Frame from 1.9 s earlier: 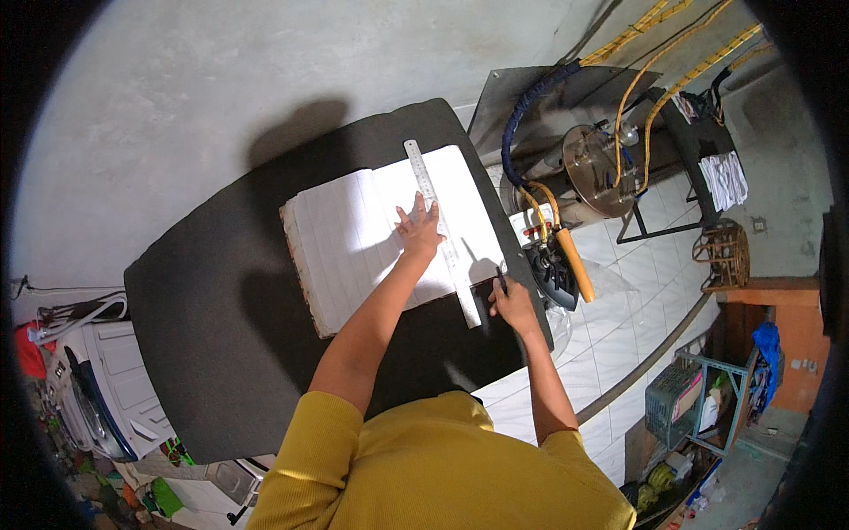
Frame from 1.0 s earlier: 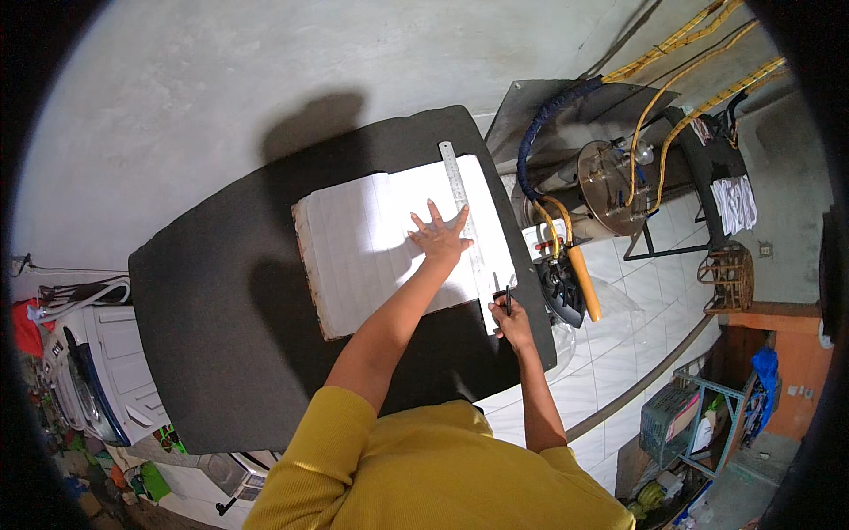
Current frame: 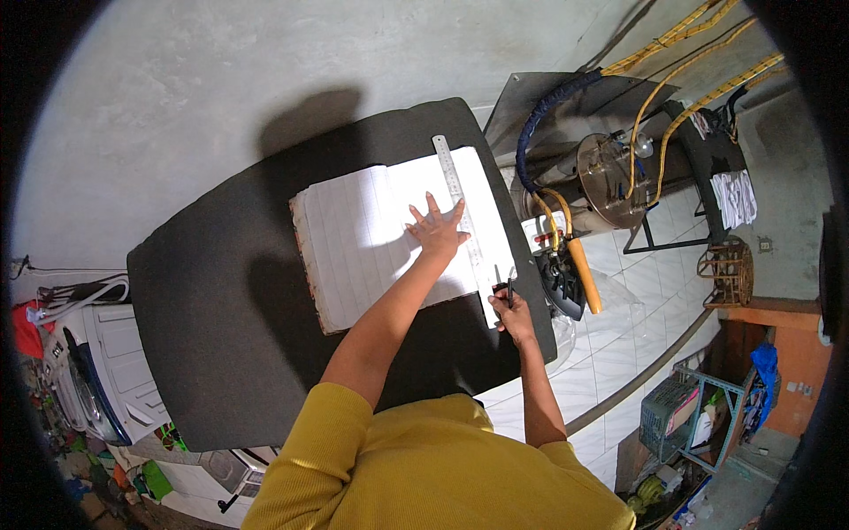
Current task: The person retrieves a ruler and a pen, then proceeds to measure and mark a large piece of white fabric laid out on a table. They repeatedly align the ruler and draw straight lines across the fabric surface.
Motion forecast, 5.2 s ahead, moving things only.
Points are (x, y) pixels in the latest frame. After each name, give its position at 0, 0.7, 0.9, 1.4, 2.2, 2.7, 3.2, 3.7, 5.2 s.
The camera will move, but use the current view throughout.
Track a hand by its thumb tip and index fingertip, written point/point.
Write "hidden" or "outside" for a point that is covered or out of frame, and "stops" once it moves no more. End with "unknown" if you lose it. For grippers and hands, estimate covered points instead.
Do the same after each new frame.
black pen: (509, 294) (519, 221) (489, 185) (481, 168) (491, 207) (528, 295) (512, 293) (517, 293) (521, 293)
right hand: (491, 299)/(495, 302) (519, 201)/(498, 203) (486, 175)/(476, 176) (469, 158)/(465, 159) (478, 202)/(480, 204) (512, 298)/(514, 298) (501, 297)/(506, 298) (506, 295)/(510, 300) (517, 288)/(516, 293)

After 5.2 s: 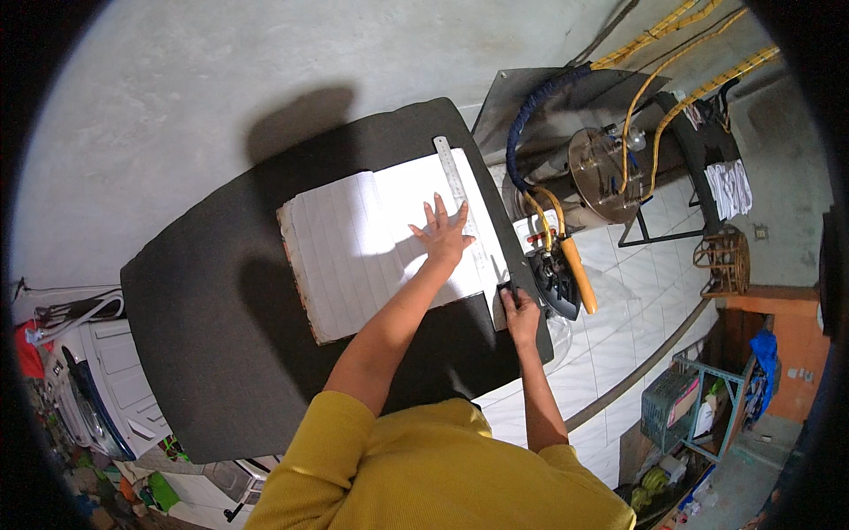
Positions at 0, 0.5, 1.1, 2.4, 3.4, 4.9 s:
long steel ruler: (472, 232) (473, 233) (469, 232) (469, 235) (363, 241) (340, 264)
black pen: (515, 295) (489, 196) (477, 172) (537, 293) (423, 346) (397, 253)
large open notebook with white pages: (389, 244) (389, 244) (389, 244) (389, 244) (347, 266) (312, 277)
left hand: (473, 242)/(467, 206) (471, 244)/(465, 209) (464, 246)/(463, 216) (468, 241)/(460, 203) (376, 252)/(372, 241) (344, 270)/(319, 244)
right hand: (510, 290)/(510, 295) (485, 182)/(475, 180) (465, 159)/(463, 160) (525, 287)/(524, 296) (411, 346)/(412, 351) (402, 262)/(406, 254)

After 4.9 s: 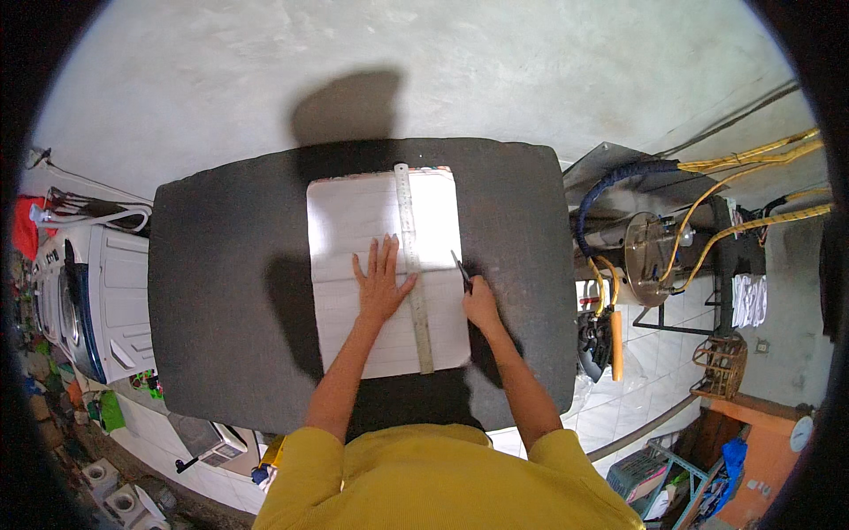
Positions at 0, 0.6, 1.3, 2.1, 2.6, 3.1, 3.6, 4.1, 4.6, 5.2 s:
black pen: (466, 276) (436, 234) (437, 234) (444, 234) (469, 196) (464, 192) (456, 187) (454, 189) (444, 196) (446, 233)
left hand: (415, 276)/(400, 243) (418, 276)/(418, 240) unknown
right hand: (468, 286)/(473, 279) (429, 225)/(431, 207) (430, 223)/(432, 206) (438, 219)/(441, 203) (444, 185)/(449, 186) (439, 185)/(445, 185) (434, 183)/(441, 183) (434, 183)/(443, 182) (430, 184)/(439, 185) (430, 222)/(441, 221)

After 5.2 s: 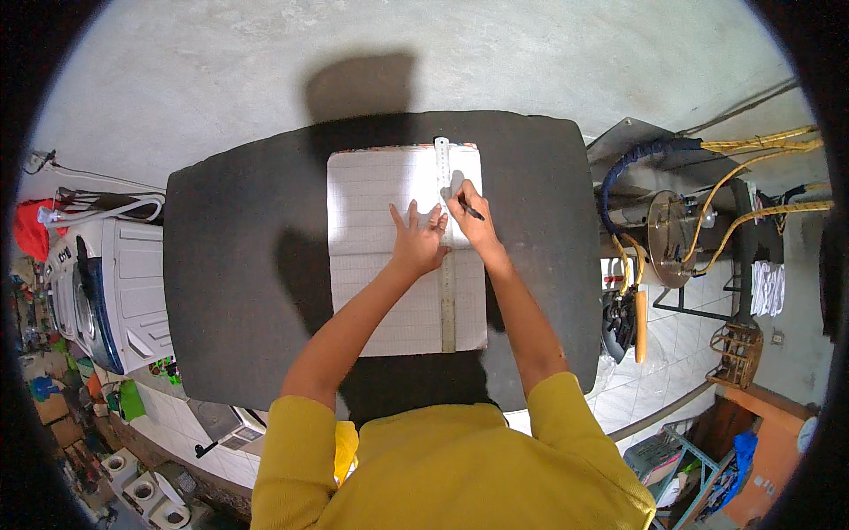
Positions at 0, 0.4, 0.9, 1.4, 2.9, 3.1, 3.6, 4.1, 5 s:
black pen: (468, 208) (473, 243) (475, 252) (492, 258) (465, 252) (461, 257) (458, 271) (464, 317) (492, 345)
left hand: (446, 250)/(443, 218) (442, 247)/(443, 216) (442, 247)/(443, 215) (445, 248)/(442, 214) (441, 267)/(441, 218) stops
right hand: (452, 197)/(462, 196) (456, 233)/(466, 232) (459, 244)/(469, 240) (467, 249)/(476, 249) (452, 252)/(460, 242) (452, 256)/(456, 240) (451, 259)/(455, 247) (458, 299)/(457, 297) (465, 342)/(471, 340)

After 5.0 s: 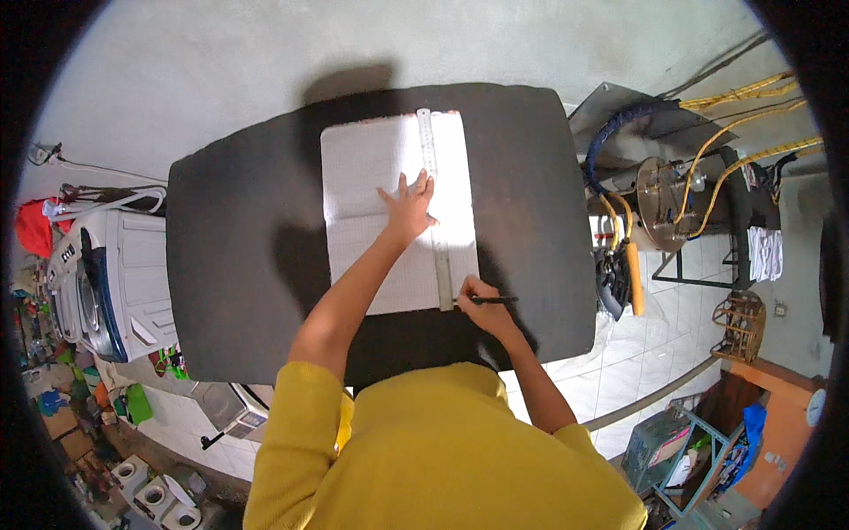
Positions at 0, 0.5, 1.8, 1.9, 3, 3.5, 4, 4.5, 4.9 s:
long steel ruler: (436, 209) (415, 201) (414, 203) stops
black pen: (486, 299) (462, 164) (450, 142) (449, 140) (441, 135) (439, 135) (428, 147) (439, 198) (443, 215)
left hand: (433, 226)/(429, 179) (416, 224)/(413, 176) (414, 228)/(411, 179) stops
right hand: (459, 297)/(465, 296) (447, 149)/(446, 152) (431, 131)/(432, 135) (429, 131)/(431, 134) (422, 129)/(429, 132) (421, 130)/(427, 131) (415, 138)/(422, 139) (421, 193)/(430, 193) (424, 210)/(433, 210)

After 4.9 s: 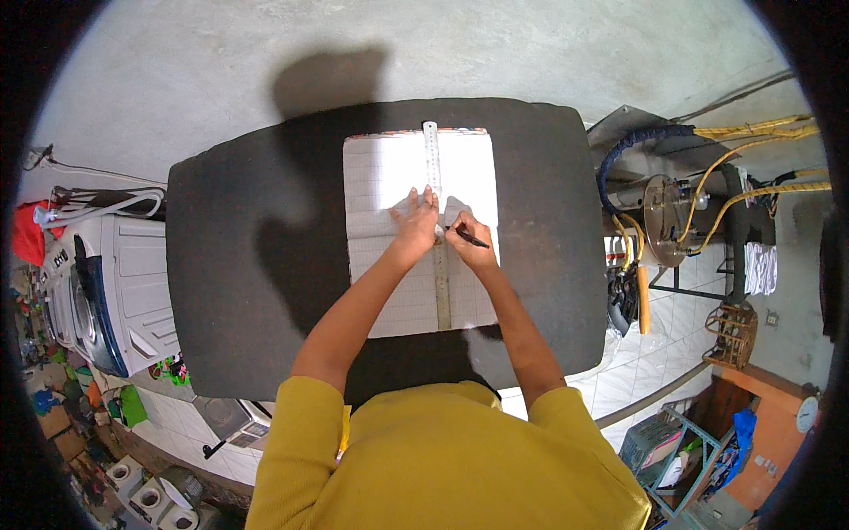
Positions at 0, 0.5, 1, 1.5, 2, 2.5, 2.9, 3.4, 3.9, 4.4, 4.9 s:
long steel ruler: (438, 227) (436, 227) (435, 229) (437, 232) (437, 232) (437, 232) (437, 231) (437, 232) (428, 222) (414, 224) (412, 227)
black pen: (468, 237) (476, 249) (471, 248) (465, 241) (464, 242) (453, 254) (460, 289) (468, 352) (489, 226) (464, 170) (462, 170)
left hand: (435, 242)/(434, 197) (435, 247)/(433, 198) (435, 247)/(432, 199) (435, 251)/(433, 204) (436, 250)/(434, 204) (433, 242)/(432, 203) (437, 246)/(434, 204) (438, 247)/(434, 202) (429, 243)/(423, 194) (413, 246)/(413, 197) (412, 250)/(410, 202)
right hand: (450, 231)/(459, 231) (456, 239)/(464, 243) (453, 238)/(460, 238) (449, 237)/(457, 233) (448, 235)/(456, 234) (444, 247)/(449, 240) (449, 278)/(458, 278) (457, 352)/(466, 347) (467, 212)/(468, 213) (446, 157)/(447, 159) (443, 158)/(445, 160)

